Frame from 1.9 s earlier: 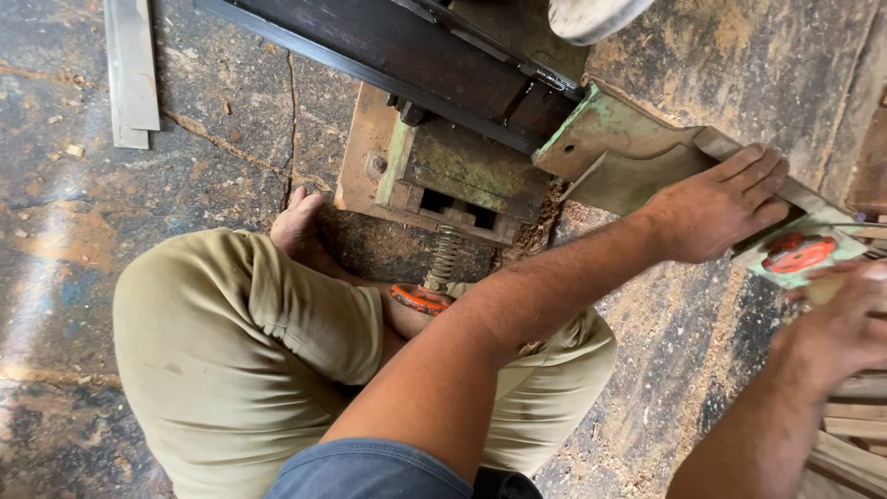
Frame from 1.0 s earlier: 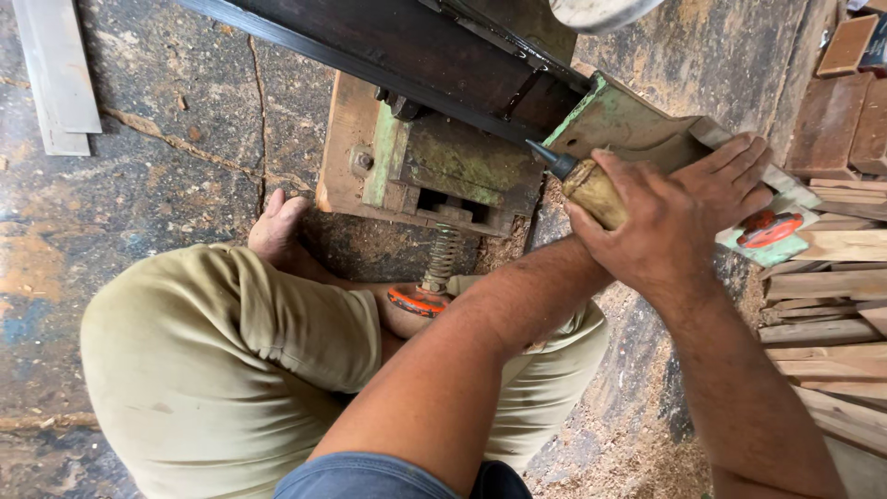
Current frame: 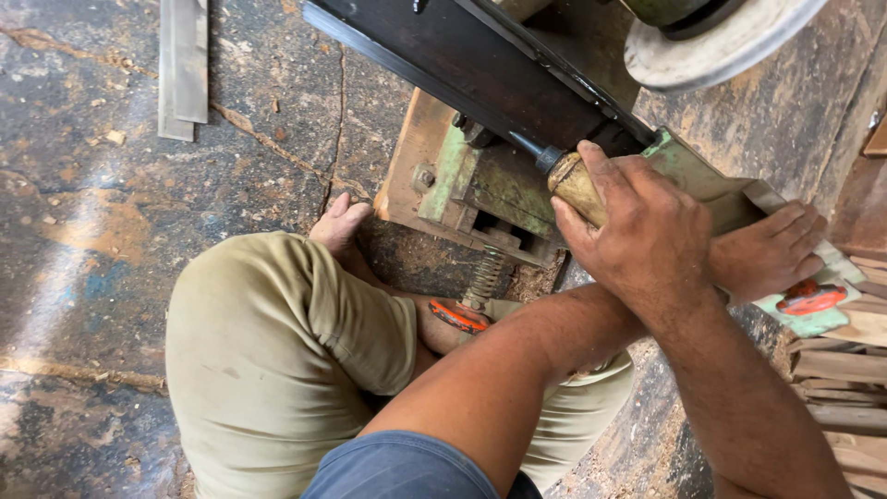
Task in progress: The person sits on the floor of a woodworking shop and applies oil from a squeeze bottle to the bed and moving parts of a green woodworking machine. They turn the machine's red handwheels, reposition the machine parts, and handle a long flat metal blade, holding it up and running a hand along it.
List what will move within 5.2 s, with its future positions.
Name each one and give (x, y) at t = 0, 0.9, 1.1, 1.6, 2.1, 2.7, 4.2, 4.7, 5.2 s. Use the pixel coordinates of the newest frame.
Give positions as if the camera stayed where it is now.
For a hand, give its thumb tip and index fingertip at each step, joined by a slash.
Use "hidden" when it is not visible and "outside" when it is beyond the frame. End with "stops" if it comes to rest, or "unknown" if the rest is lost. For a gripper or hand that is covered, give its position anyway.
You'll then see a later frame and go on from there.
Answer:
yellowish oil squeeze bottle with dark nozzle and cord: (575, 184) (769, 153) (853, 269) (792, 334) (713, 307) (671, 265) (606, 290) (567, 242) (558, 227)
green sliding machine carriage: (714, 194) (652, 190) (644, 180) (614, 138) (518, 90) (525, 75) (500, 32) (439, 4) outside
red handwheel with worn dark rim: (811, 298) (811, 298) (811, 298) (811, 298) (474, 114) outside stops
left hand: (772, 281)/(816, 248) (759, 260)/(805, 228) (735, 265)/(782, 231) (635, 192)/(667, 154) (458, 116)/(467, 63) (559, 225)/(596, 198) (551, 178)/(568, 181) (518, 149)/(539, 151) (525, 151)/(540, 150)
right hand: (560, 207)/(589, 146) (750, 182)/(789, 101) outside (823, 349)/(819, 306) (703, 304)/(718, 273) (676, 277)/(679, 235) (583, 294)/(618, 270) (547, 252)/(586, 221) (540, 238)/(580, 207)

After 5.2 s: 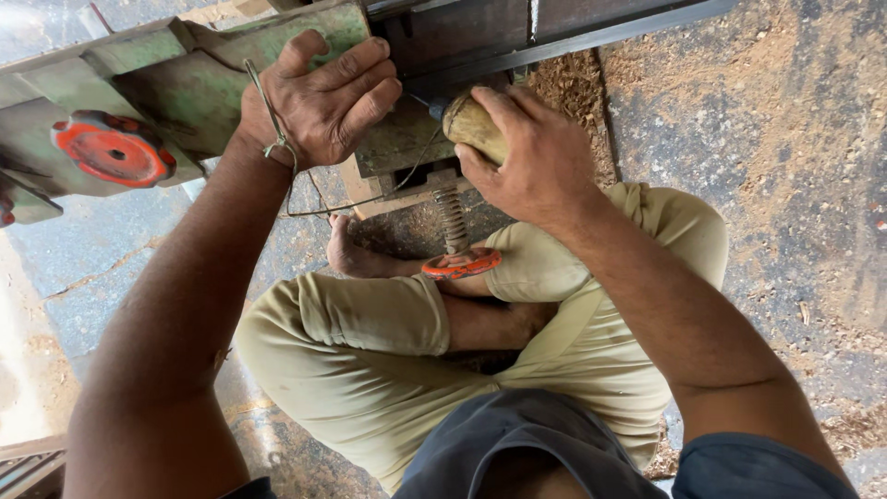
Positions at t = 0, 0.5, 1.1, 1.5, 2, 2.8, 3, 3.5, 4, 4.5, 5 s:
yellowish oil squeeze bottle with dark nozzle and cord: (474, 126) (493, 123) (380, 54) (348, 48) (310, 94) (516, 121) (485, 136) (467, 134) (467, 131) (489, 135) (529, 120)
green sliding machine carriage: (125, 111) (110, 107) (24, 143) (23, 143) (72, 101) (135, 101) (139, 96) (144, 93) (143, 98) (141, 108) (162, 85)
bright red scalloped handwheel: (114, 150) (114, 150) (114, 150) (114, 150) (136, 132) (129, 138) (127, 137) (123, 141) (127, 143) (148, 149) (204, 121)
left hand: (370, 95)/(380, 82) (378, 95)/(379, 79) (253, 41)/(248, 25) (246, 60)/(236, 40) (78, 81)/(76, 102) (69, 93)/(99, 116) (57, 93)/(95, 124) (56, 98)/(93, 120) (56, 95)/(93, 120) (83, 110)/(114, 138) (150, 67)/(162, 103)
right hand: (463, 150)/(483, 88) (484, 143)/(507, 90) (374, 71)/(366, 14) (320, 75)/(345, 15) (293, 126)/(317, 63) (494, 150)/(522, 93) (469, 164)/(492, 106) (454, 162)/(477, 100) (457, 159)/(477, 97) (476, 156)/(499, 98) (518, 143)/(546, 85)

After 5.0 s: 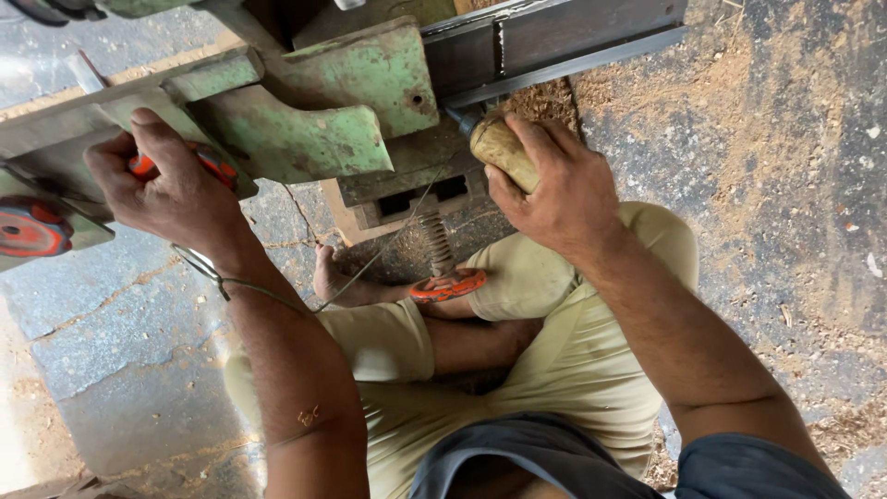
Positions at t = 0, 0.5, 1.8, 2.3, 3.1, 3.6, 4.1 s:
yellowish oil squeeze bottle with dark nozzle and cord: (502, 148) (536, 144) (623, 133) (661, 123) (768, 121) hidden hidden
green sliding machine carriage: (146, 132) (169, 123) (312, 97) (315, 90) (425, 72) (507, 18) outside
bright red scalloped handwheel: (187, 164) (208, 156) (332, 115) (335, 111) (481, 70) outside hidden
left hand: (133, 116)/(146, 148) (154, 109)/(173, 142) (299, 56)/(289, 104) (304, 48)/(287, 85) (502, 22)/(442, 34) outside/(586, 17) (685, 15)/(641, 19)
right hand: (492, 170)/(515, 115) (523, 161)/(552, 110) (599, 141)/(635, 105) (646, 134)/(681, 103) (803, 139)/(764, 112) unknown

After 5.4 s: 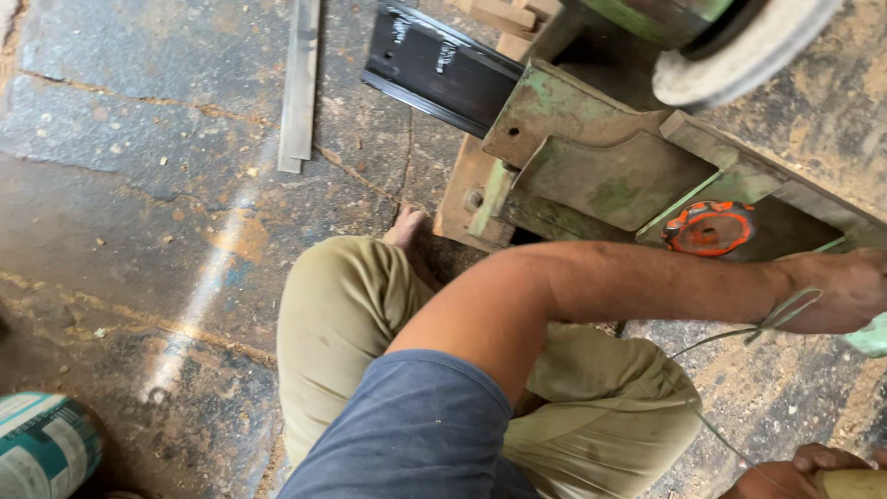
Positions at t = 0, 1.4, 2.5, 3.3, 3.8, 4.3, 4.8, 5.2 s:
yellowish oil squeeze bottle with dark nozzle and cord: (852, 485) (700, 433) (687, 446) stops
green sliding machine carriage: (748, 201) (540, 127) (509, 125) (489, 103) (501, 88) (496, 87) (498, 82) (489, 89)
red handwheel with worn dark rim: (708, 229) (708, 229) (438, 116) (413, 87) stops
bright red scalloped handwheel: hidden (545, 152) (564, 159) (577, 150) (579, 177) stops
left hand: (843, 305)/(838, 294) (567, 168)/(564, 150) (480, 132)/(478, 101) (377, 66)/(345, 28) (300, 47)/(308, 58) (301, 44)/(311, 63) (301, 41)/(310, 59) (293, 40)/(301, 51)
right hand: outside/(882, 468) (708, 426)/(744, 449) (677, 374)/(694, 367) (516, 129)/(544, 119) (624, 172)/(665, 134) (670, 173)/(682, 185) (670, 169)/(677, 190) (663, 172)/(675, 175)

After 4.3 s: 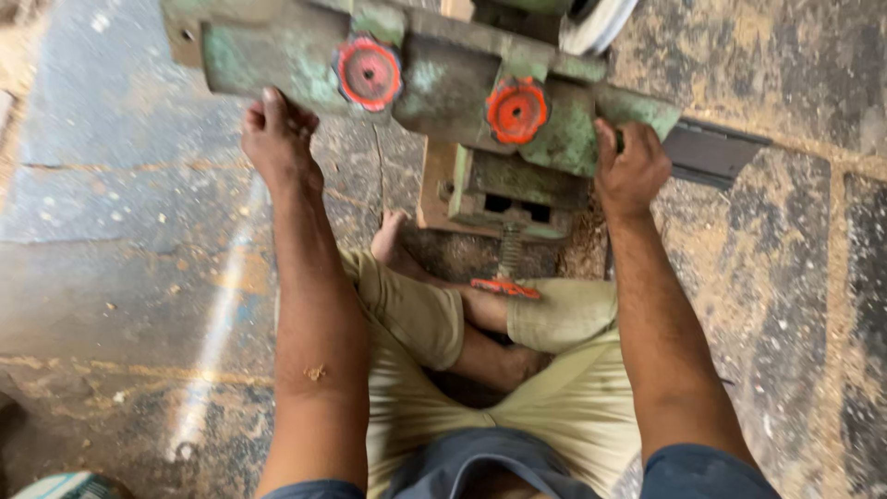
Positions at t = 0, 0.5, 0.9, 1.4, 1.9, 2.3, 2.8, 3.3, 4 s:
green sliding machine carriage: (437, 83) (437, 77) (430, 83) (465, 98) (496, 96) (496, 96) (496, 96) (456, 82) (429, 80)
red handwheel with worn dark rim: (367, 73) (367, 73) (367, 73) (357, 82) (344, 77) (362, 73) (362, 73) (362, 73) (355, 69)
bright red scalloped handwheel: (517, 112) (517, 112) (517, 112) (517, 112) (517, 112) (490, 119) (440, 105) (457, 108) (496, 109)
left hand: (264, 80)/(276, 95) (264, 76)/(275, 91) (257, 76)/(265, 87) (336, 109)/(330, 59) (345, 106)/(326, 134) (452, 143)/(493, 97) (428, 179)/(432, 153) (444, 103)/(394, 117) (322, 7)/(318, 28)
right hand: (598, 120)/(613, 132) (597, 117)/(610, 138) (592, 120)/(604, 124) (603, 218)/(628, 201) (623, 219)/(639, 202) (632, 212)/(647, 195) (631, 210)/(641, 195) (634, 206)/(638, 191) (539, 168)/(562, 135)

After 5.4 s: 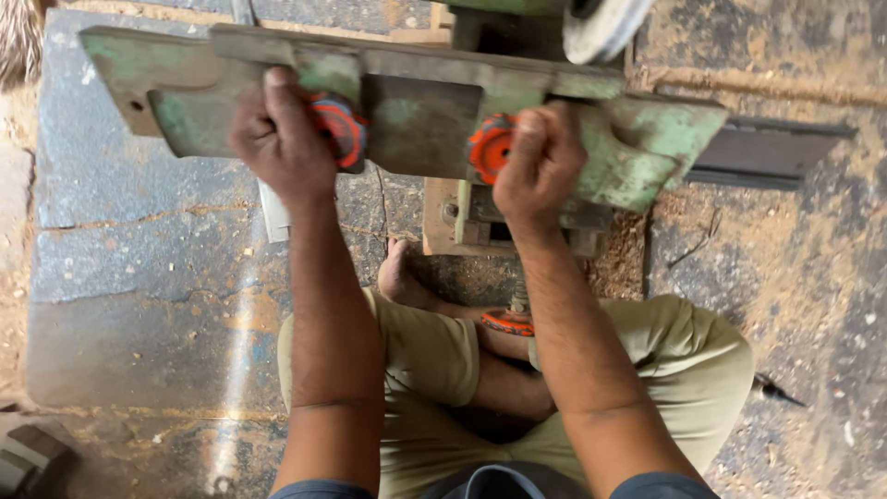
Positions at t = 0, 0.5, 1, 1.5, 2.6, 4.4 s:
green sliding machine carriage: (416, 122) (388, 123) (356, 112) (340, 106) (375, 124) (441, 52)
red handwheel with worn dark rim: (330, 132) (300, 136) (274, 134) (275, 135) (312, 129) (312, 129)
long flat metal blade: (273, 180) (273, 180) (273, 180) (273, 180) (273, 180) (210, 275)
left hand: (268, 70)/(300, 110) (142, 116)/(196, 110) (97, 102)/(152, 83) (84, 98)/(143, 87) (425, 213)/(410, 202) (242, 362)/(220, 383)
right hand: (533, 115)/(518, 129) (544, 177)/(560, 158) (568, 184)/(584, 161) (585, 203)/(632, 204) (613, 200)/(612, 198) (583, 209)/(606, 169)

